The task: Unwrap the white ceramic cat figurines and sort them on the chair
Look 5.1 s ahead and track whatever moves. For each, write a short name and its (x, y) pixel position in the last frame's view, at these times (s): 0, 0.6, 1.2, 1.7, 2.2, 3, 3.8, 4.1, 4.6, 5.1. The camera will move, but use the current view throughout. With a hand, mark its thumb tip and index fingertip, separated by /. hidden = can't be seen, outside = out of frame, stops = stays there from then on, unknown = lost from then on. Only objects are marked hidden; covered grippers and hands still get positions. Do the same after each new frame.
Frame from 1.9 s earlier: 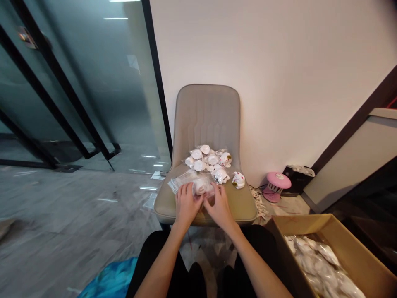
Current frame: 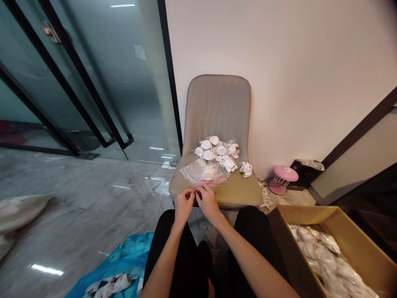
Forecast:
thin adhesive backing strip: hidden hidden hidden hidden hidden hidden (205, 191) (213, 191) (237, 194) (249, 195)
right hand: (198, 193)/(193, 191) (198, 193)/(194, 192) (198, 193)/(195, 193) (198, 193)/(195, 193) (198, 193)/(196, 194) (200, 195)/(197, 197) (217, 196)/(213, 196) (229, 194)/(226, 193) (249, 193)/(246, 193) (256, 193)/(254, 193)

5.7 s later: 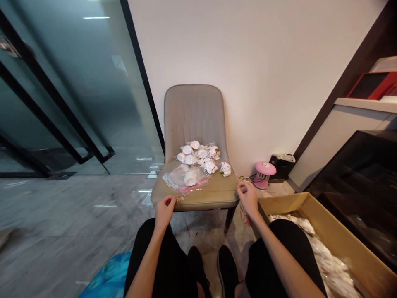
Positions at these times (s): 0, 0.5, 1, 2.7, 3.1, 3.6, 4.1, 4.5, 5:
thin adhesive backing strip: (238, 188) (253, 181) hidden hidden hidden hidden hidden hidden hidden
left hand: (176, 197)/(177, 200) (175, 198)/(177, 201) (175, 197)/(177, 199) (175, 198)/(177, 200) (175, 198)/(176, 201) (168, 196)/(171, 196) (174, 200)/(180, 191) (173, 198)/(174, 199) (175, 207)/(179, 208)
right hand: (240, 187)/(239, 188) (254, 179)/(255, 182) (249, 186)/(250, 188) unknown

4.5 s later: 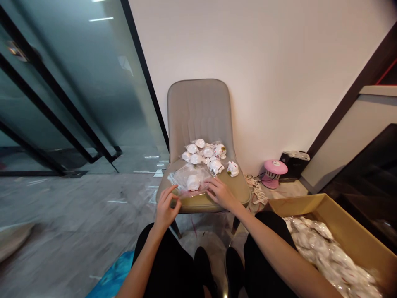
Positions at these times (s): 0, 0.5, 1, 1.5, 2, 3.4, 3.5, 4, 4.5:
white figurine in clear plastic bag: (193, 184) (191, 187) (193, 188) (192, 190) stops
left hand: (178, 200)/(179, 201) (180, 209)/(184, 210) (183, 214)/(190, 212) (182, 210)/(188, 208) (184, 209)/(189, 205) (181, 194)/(182, 196) (181, 193)/(181, 195) (179, 192)/(179, 194) (179, 190)/(178, 193)
right hand: (208, 191)/(204, 191) (206, 199)/(202, 200) (206, 202)/(200, 201) (206, 198)/(202, 197) (207, 200)/(200, 196) (202, 187)/(201, 190) (202, 186)/(201, 189) (202, 184)/(203, 187) (202, 182)/(203, 186)

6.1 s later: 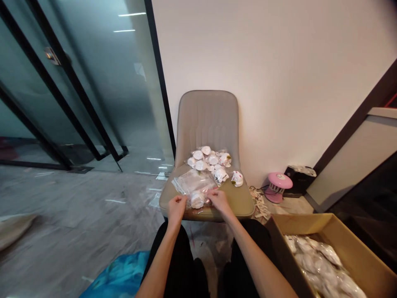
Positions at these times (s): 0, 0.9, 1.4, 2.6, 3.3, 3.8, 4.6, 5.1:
left hand: (186, 196)/(185, 203) (185, 205)/(186, 203) (198, 213)/(203, 197) (194, 205)/(199, 196) (193, 207)/(198, 196) (193, 210)/(196, 197) (191, 213)/(191, 198) (193, 211)/(194, 196)
right hand: (208, 195)/(207, 199) (208, 193)/(207, 196) (205, 196)/(204, 199) (203, 196)/(203, 198) (205, 202)/(202, 191) (190, 214)/(191, 195) (186, 216)/(186, 196) (196, 205)/(196, 191)

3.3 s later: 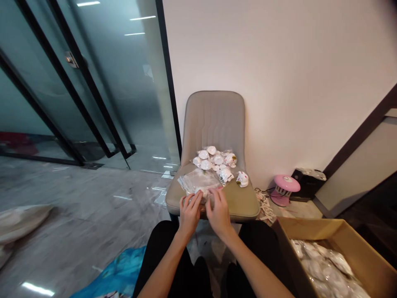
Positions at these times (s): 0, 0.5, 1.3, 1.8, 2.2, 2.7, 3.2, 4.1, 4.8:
right hand: (210, 199)/(207, 189) (195, 211)/(197, 192) (192, 212)/(192, 193) (202, 202)/(201, 188) (219, 198)/(212, 194) (215, 199)/(208, 195) (214, 199)/(207, 198) (218, 195)/(213, 197) (210, 194)/(210, 194)

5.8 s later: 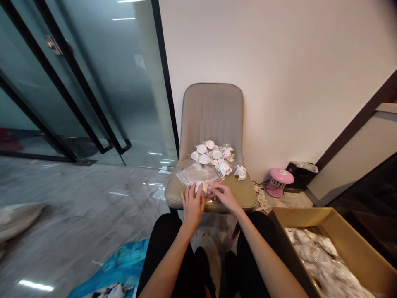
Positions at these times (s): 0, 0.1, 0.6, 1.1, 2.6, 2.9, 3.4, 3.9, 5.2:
white figurine in clear plastic bag: (202, 189) (202, 188) (202, 188) (202, 189) (199, 188) (197, 186) (200, 187) (206, 178) (210, 173)
left hand: (201, 197)/(202, 185) (201, 197)/(202, 185) (201, 197)/(203, 186) (202, 197)/(203, 186) (204, 200)/(207, 186) (205, 201)/(209, 186) (202, 188)/(203, 180) (201, 181)/(200, 177) (202, 178)/(204, 169)
right hand: (211, 189)/(211, 192) (211, 188)/(211, 192) (208, 186)/(208, 190) (209, 186)/(211, 187) (196, 201)/(206, 185) (197, 196)/(206, 184) unknown

